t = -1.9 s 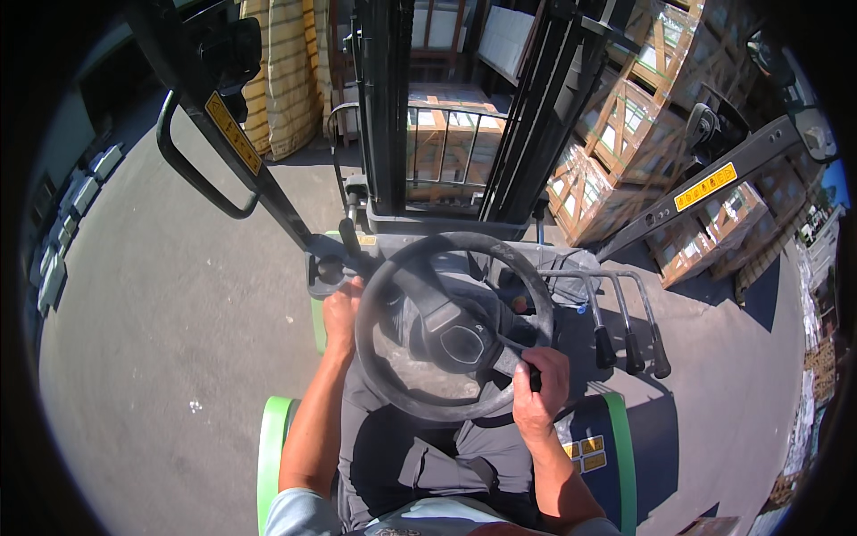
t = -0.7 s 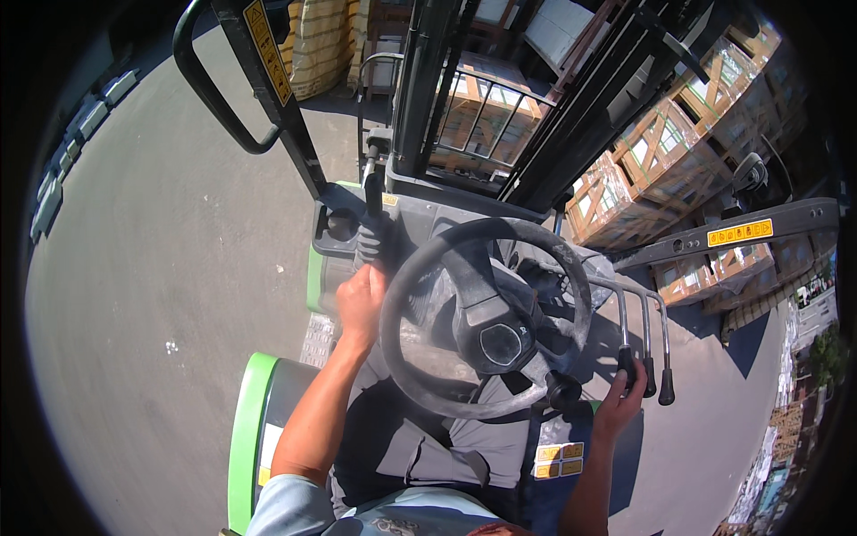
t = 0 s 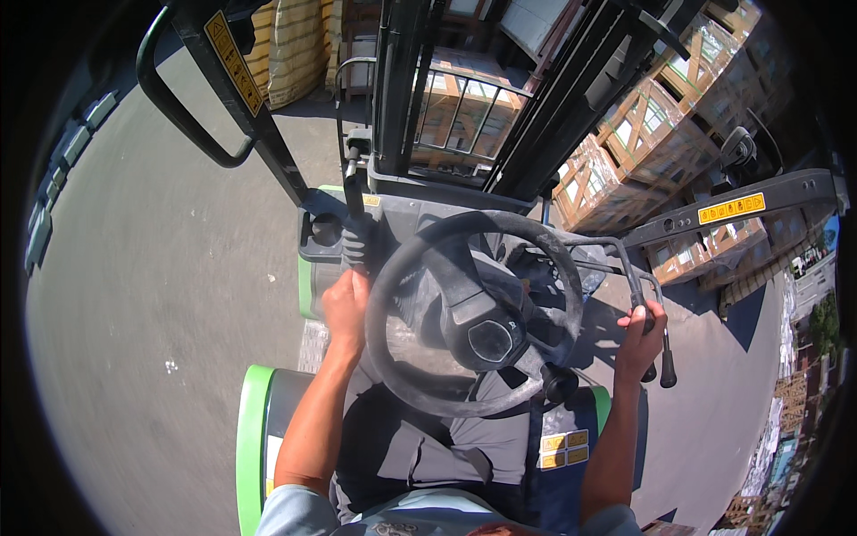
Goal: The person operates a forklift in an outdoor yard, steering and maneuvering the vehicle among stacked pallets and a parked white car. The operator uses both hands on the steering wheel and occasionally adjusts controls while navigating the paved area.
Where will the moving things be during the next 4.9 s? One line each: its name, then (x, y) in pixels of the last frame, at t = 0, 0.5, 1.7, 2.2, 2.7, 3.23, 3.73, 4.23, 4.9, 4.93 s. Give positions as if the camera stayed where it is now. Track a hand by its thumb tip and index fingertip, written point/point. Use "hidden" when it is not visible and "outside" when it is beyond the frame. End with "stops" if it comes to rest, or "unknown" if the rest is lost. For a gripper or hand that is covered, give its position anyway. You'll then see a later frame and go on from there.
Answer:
black steering wheel with knob: (475, 316) (475, 316) (475, 316) (475, 316) (494, 312) (497, 321) (503, 322) (515, 315) (531, 308) (531, 307)
medium-length black hydraulic lever: (644, 319) (636, 334) (673, 301) (678, 315) (683, 357) stops
green and black forklift: (458, 239) (458, 239) (458, 239) (458, 239) (458, 239) (473, 241) (474, 249) (484, 247) (497, 249) (497, 249)
left hand: (357, 271)/(362, 280) (350, 270)/(355, 283) (363, 272)/(364, 285) (377, 289)/(389, 292) (383, 293)/(384, 295) (384, 303)/(386, 301) (393, 301)/(393, 300) (404, 284)/(408, 298) (419, 276)/(431, 290) (420, 275)/(432, 290)
right hand: (641, 309)/(644, 302) (627, 325)/(633, 317) (675, 294)/(672, 294) (676, 306)/(673, 305) (579, 380)/(604, 359) (569, 370)/(589, 365) (576, 375)/(595, 367) (583, 367)/(601, 358) (600, 357)/(613, 348) (601, 355)/(614, 346)

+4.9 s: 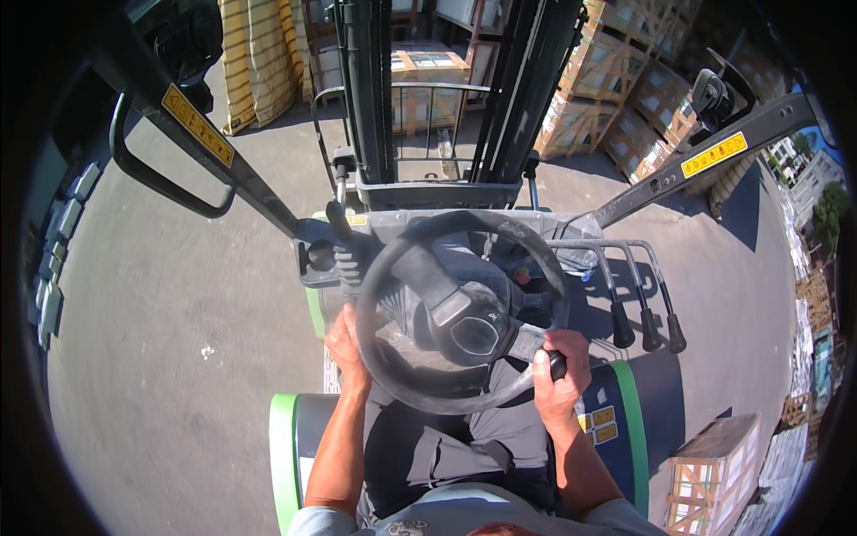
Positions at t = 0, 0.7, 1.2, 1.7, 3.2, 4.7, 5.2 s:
black steering wheel with knob: (463, 312) (468, 308) (427, 278) (426, 289) (174, 517) (50, 356) (51, 274)
green and black forklift: (449, 237) (456, 232) (486, 214) (500, 211) (278, 400) (92, 371) (81, 291)
left hand: (347, 309)/(367, 314) (352, 302)/(370, 309) (332, 288)/(331, 283) (323, 280)/(319, 265) (125, 427)/(139, 430) (49, 306)/(57, 312) (57, 232)/(62, 238)
right hand: (539, 354)/(550, 345) (555, 272)/(564, 264) (319, 305)/(328, 301) (471, 209)/(489, 208) unknown

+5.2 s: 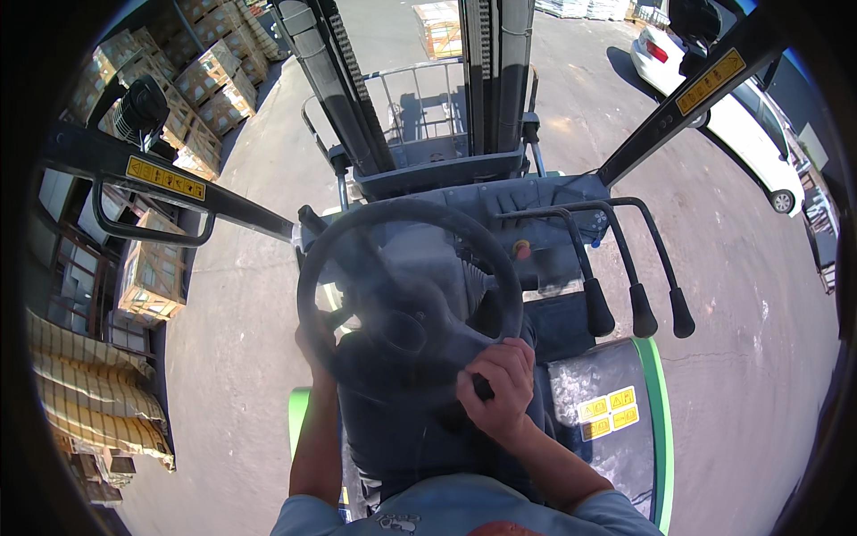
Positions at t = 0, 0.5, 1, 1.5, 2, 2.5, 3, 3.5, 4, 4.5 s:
black steering wheel with knob: (410, 306) (255, 333) (388, 275) (388, 275) (388, 275) (388, 275) (388, 275) (388, 275) (396, 255) (394, 251)
short black hydraulic lever: (597, 310) (597, 310) (470, 380) (455, 395) (511, 322) stops
medium-length black hydraulic lever: (641, 311) (641, 311) (641, 311) (641, 311) (641, 311) (641, 311) (483, 198) (257, 187) stops
green and black forklift: (442, 214) (273, 257) (251, 241) (448, 203) (448, 203) (448, 203) (448, 203) (448, 203) (448, 203) (277, 141)
left hand: (314, 308)/(328, 323) (229, 303)/(243, 317) (224, 270)/(231, 278) (228, 244)/(234, 249) (239, 221)/(244, 225) (249, 202)/(255, 209) (252, 197)/(253, 203) (253, 187)/(254, 197) (258, 171)/(263, 183) (258, 166)/(257, 180)
right hand: (465, 373)/(474, 369) (288, 404)/(283, 403) (309, 382)/(311, 371) (331, 362)/(336, 352) (294, 294)/(299, 279) (377, 294)/(390, 285) (412, 156)/(431, 160) (299, 236)/(302, 221) (267, 218)/(265, 209) (275, 208)/(272, 200)

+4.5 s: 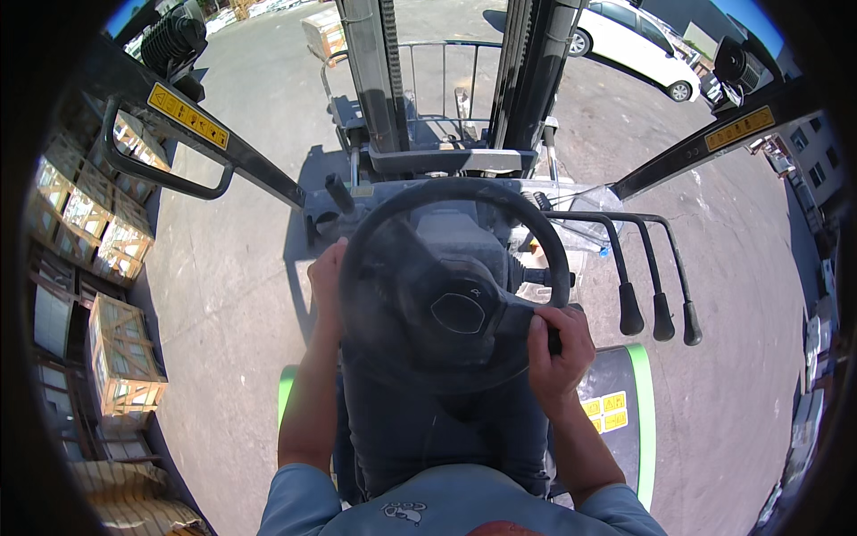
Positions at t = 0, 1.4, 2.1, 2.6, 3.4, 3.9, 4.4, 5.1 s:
black steering wheel with knob: (455, 287) (439, 272) (450, 251) (440, 256) (428, 250) stops
green and black forklift: (453, 205) (502, 188) (493, 172) (490, 172) (475, 172) (469, 177) (469, 177) (458, 173)
left hand: (346, 241)/(344, 264) (378, 234)/(380, 242) (385, 220)/(386, 220) (370, 214)/(371, 224) (352, 215)/(354, 223) (351, 211)/(352, 217) (348, 211)/(350, 214) (343, 207)/(346, 213)
right hand: (534, 323)/(538, 316) (403, 321)/(399, 306) (480, 135)/(483, 137) (546, 276)/(551, 268) (364, 293)/(363, 284) (341, 209)/(347, 212) (347, 191)/(354, 197) (426, 143)/(429, 144)

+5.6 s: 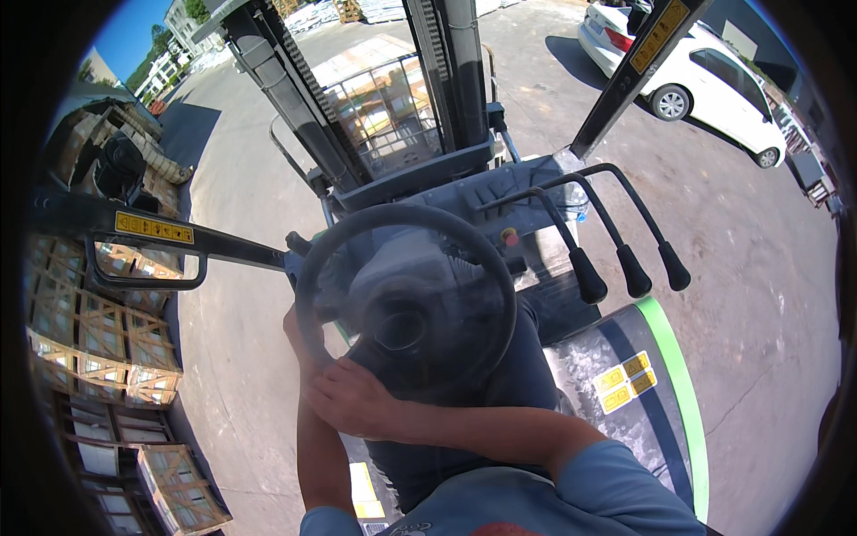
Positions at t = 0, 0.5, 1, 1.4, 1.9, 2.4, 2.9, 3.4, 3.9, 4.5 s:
black steering wheel with knob: (406, 307) (399, 308) (395, 307) (393, 306) (391, 305) stops
short black hydraulic lever: (587, 276) (587, 276) (587, 276) (587, 276) (587, 276) (587, 276) (565, 285) (527, 288) stops
medium-length black hydraulic lever: (633, 271) (633, 271) (633, 271) (633, 271) (633, 271) (633, 271) (633, 271) (614, 273) (617, 306) (614, 303)
green and black forklift: (422, 217) (417, 218) (413, 217) (409, 220) (406, 217) (405, 215) (399, 219) stops
wooden crate of tiles: (375, 87) (375, 87) (375, 87) (375, 87) (375, 87) (375, 87) (375, 87) (375, 87) (362, 108) (362, 104)
left hand: (306, 297)/(315, 305) (309, 297)/(317, 302) (309, 294)/(316, 291) (307, 288)/(315, 285) (305, 284)/(313, 298) (307, 289)/(314, 292) (307, 298)/(316, 305) (301, 301)/(311, 312) (306, 299)/(314, 309) (306, 297)/(315, 306)
right hand: (323, 400)/(317, 392) (469, 324)/(468, 317) (466, 289)/(466, 283) (465, 323)/(464, 316) (460, 332)/(460, 327) (458, 330)/(457, 325) (552, 288)/(554, 276) (595, 262)/(612, 250) (603, 298)/(616, 286) (600, 296)/(617, 282)

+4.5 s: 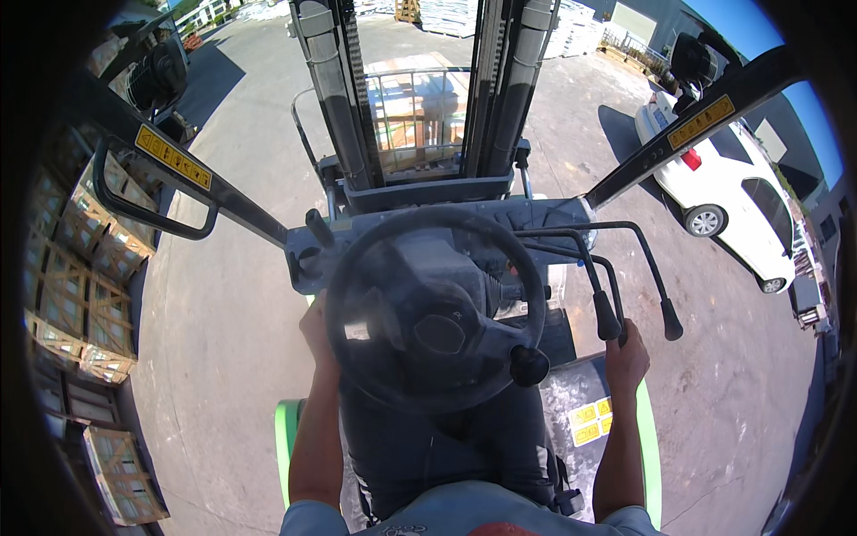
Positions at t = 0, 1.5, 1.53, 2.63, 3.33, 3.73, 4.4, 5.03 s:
black steering wheel with knob: (437, 310) (432, 310) (432, 310) (464, 285) (473, 284) (489, 277) (534, 255) (577, 249)
medium-length black hydraulic lever: (624, 338) (653, 304) stops
green and black forklift: (434, 232) (444, 234) (442, 235) (384, 234) (438, 220) (421, 213) (459, 207) (504, 195)
wooden crate of tiles: (416, 111) (424, 100) (422, 100) (352, 120) (410, 78) (383, 80) (417, 77) (450, 63)
left hand: (331, 296)/(336, 306) (333, 308)/(339, 325) (333, 308)/(339, 324) (338, 291)/(351, 308) (348, 295)/(359, 309) (354, 289)/(370, 309) (406, 296)/(408, 304) (413, 267)/(416, 265)
right hand: (613, 330)/(627, 320) (502, 354)/(508, 342) (501, 353)/(507, 343) (523, 352)/(525, 354) (496, 393)/(501, 392) (470, 407)/(474, 409) (383, 271)/(392, 261) (491, 354)/(517, 339)

